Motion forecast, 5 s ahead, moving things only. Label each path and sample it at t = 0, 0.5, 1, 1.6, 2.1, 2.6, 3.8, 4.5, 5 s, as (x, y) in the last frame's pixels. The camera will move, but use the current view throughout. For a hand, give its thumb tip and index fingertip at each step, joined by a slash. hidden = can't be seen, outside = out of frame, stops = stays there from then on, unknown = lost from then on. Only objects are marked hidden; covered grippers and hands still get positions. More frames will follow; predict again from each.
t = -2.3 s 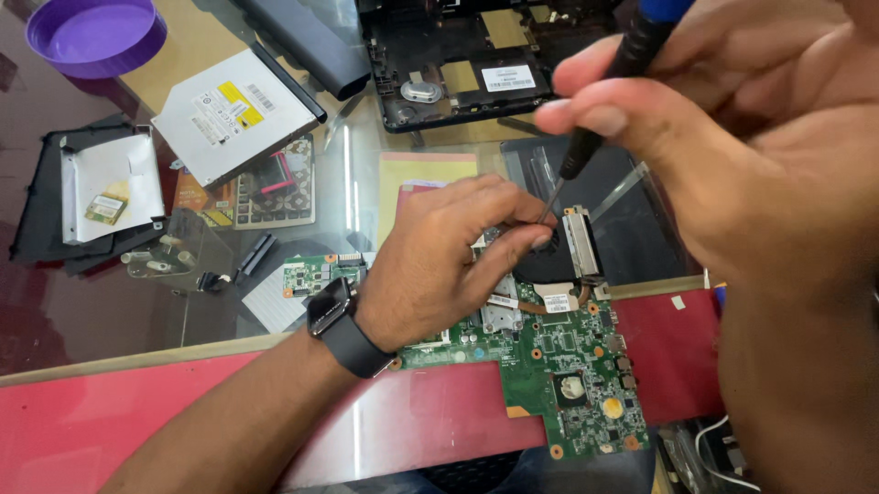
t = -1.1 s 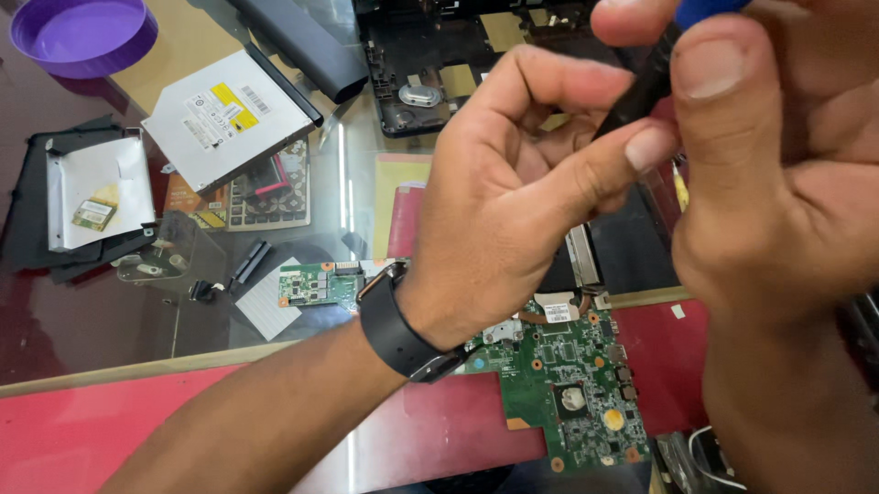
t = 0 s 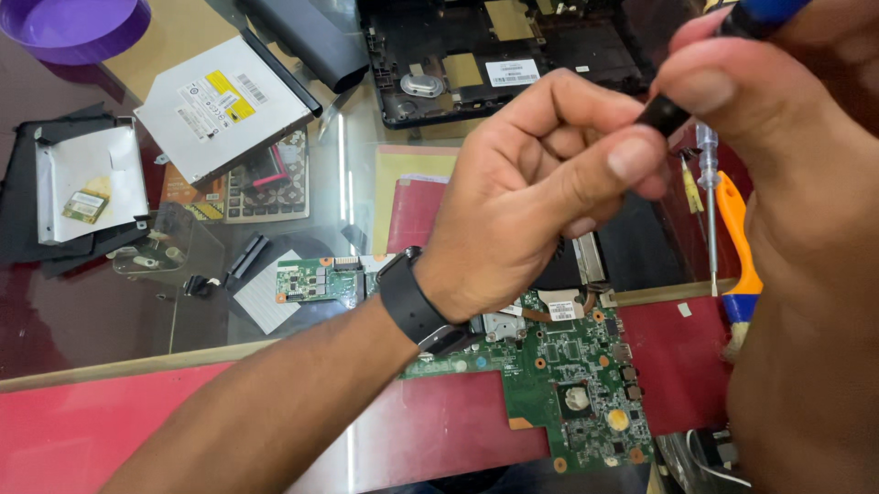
black screwdriver with blue cap: (665, 115) (635, 110) (641, 154) (639, 126) (640, 136) (659, 133) (574, 26) stops
green laptop motherboard with fan: (522, 336) (522, 336) (522, 336) (522, 336) (519, 339) (506, 339) (505, 277) stops
left hand: (634, 159)/(633, 137) (624, 172)/(622, 144) (654, 209)/(598, 209) (595, 212)/(576, 185) (549, 369)/(522, 219) (474, 401)/(475, 251) (565, 153)/(532, 139) (584, 78)/(542, 72) (597, 74)/(546, 78)
right hand: (686, 61)/(710, 50) (693, 45)/(712, 52) (661, 53)/(637, 64) (681, 86)/outside (638, 130)/(740, 21) (670, 86)/outside outside outside outside

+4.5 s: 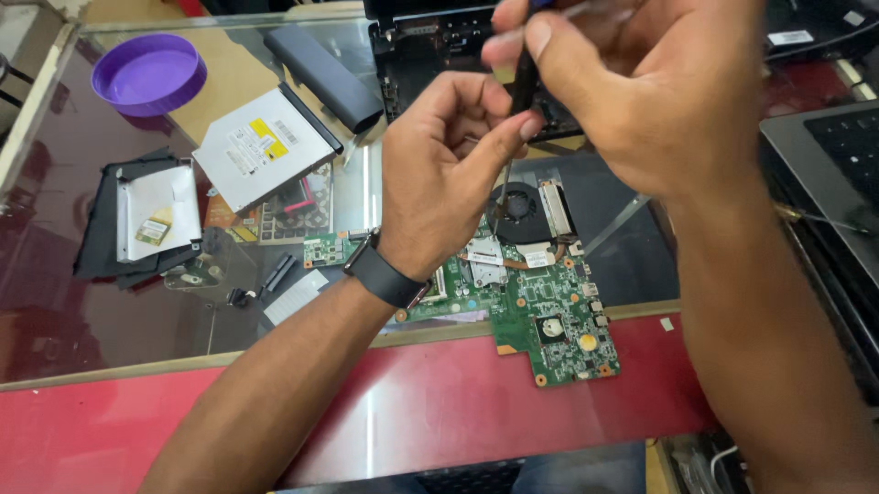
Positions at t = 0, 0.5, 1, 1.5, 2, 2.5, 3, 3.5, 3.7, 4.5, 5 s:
black screwdriver with blue cap: (523, 89) (524, 89) (484, 87) (522, 145) (516, 154) (514, 156) (519, 163) (498, 181) (506, 187) (515, 168) (505, 167)
left hand: (537, 129)/(506, 124) (548, 124)/(510, 128) (499, 184)/(518, 161) (509, 223)/(515, 228) (507, 224)/(515, 227) (504, 228)/(511, 236) (505, 235)/(502, 257) (495, 249)/(521, 244) (499, 255)/(527, 251) (495, 247)/(543, 237) (492, 245)/(537, 248)
right hand: (540, 29)/(534, 23) (514, 48)/outside (480, 108)/outside (512, 189)/(591, 58) (509, 194)/(572, 79) (504, 198)/(565, 85) (513, 202)/(579, 110) (500, 148)/(528, 80) (474, 154)/(557, 91) (495, 163)/(573, 69) (480, 167)/(555, 73)

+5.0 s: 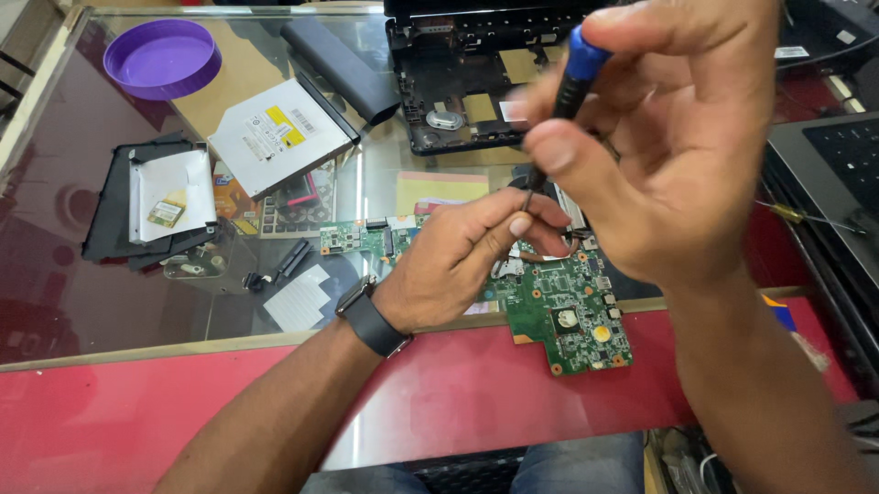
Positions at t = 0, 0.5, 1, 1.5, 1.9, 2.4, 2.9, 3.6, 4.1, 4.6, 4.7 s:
black screwdriver with blue cap: (549, 144) (553, 148) (549, 150) (546, 151) (539, 151) (550, 152) (547, 148) (545, 151) (531, 167) (573, 134) (617, 117)
left hand: (528, 224)/(565, 231) (529, 228)/(558, 240) (527, 227)/(556, 241) (528, 229)/(556, 242) (525, 228)/(551, 239) (527, 233)/(550, 250) (525, 234)/(550, 250) (577, 181)/(535, 147) (534, 222)/(519, 203) (490, 298)/(503, 207) (490, 299)/(500, 205)
right hand: (529, 140)/(622, 43) (539, 136)/(625, 45) (553, 125)/(615, 48) (539, 120)/(614, 42) (533, 124)/(609, 44) (523, 138)/(621, 47) (501, 152)/(618, 46) (533, 111)/(616, 34) (512, 176)/(580, 90) (579, 131)/(694, 1) (658, 87)/outside

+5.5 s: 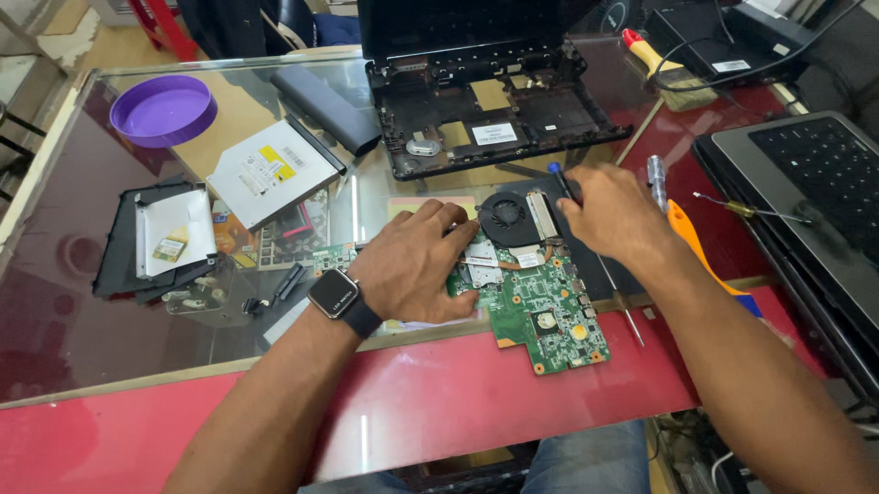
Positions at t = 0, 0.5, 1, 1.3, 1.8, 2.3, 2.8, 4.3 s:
black screwdriver with blue cap: (588, 231) (593, 229) (592, 215) (583, 215) (626, 216) (633, 215) (668, 211) (710, 258)
green laptop motherboard with fan: (494, 288) (498, 303) (498, 299) (498, 301) (498, 308) stops
left hand: (481, 308)/(475, 238) (483, 314)/(484, 237) (449, 356)/(459, 254) (444, 343)/(453, 243) (453, 360)/(452, 244) (459, 288)/(448, 241) (449, 286)/(446, 252) (429, 243)/(428, 213)
right hand: (566, 212)/(568, 186) (579, 201)/(584, 176) (612, 300)/(617, 252) (612, 299)/(615, 256) (635, 297)/(636, 264) (643, 301)/(646, 267) (660, 297)/(668, 267) (677, 286)/(696, 238)

